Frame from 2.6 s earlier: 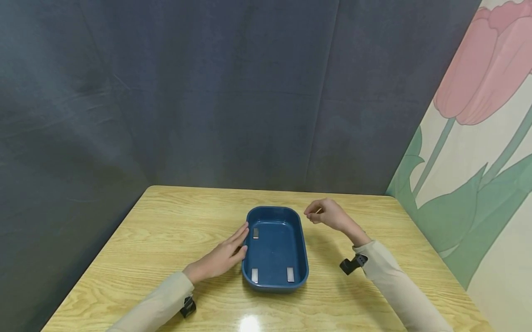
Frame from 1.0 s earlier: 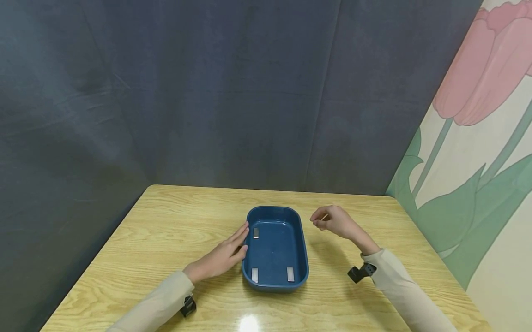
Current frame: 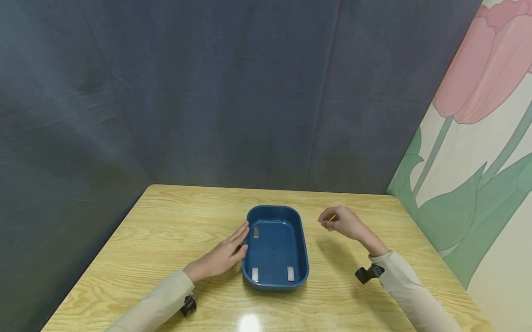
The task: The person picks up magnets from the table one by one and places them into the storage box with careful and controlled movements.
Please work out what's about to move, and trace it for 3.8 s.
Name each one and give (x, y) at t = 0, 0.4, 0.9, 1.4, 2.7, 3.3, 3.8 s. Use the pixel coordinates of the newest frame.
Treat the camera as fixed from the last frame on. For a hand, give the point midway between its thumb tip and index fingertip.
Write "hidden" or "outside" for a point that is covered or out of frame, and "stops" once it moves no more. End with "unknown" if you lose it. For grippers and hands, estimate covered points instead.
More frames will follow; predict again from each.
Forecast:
right hand: (327, 223) (329, 225) (338, 227) (345, 228) (354, 231) (355, 234) (355, 237)

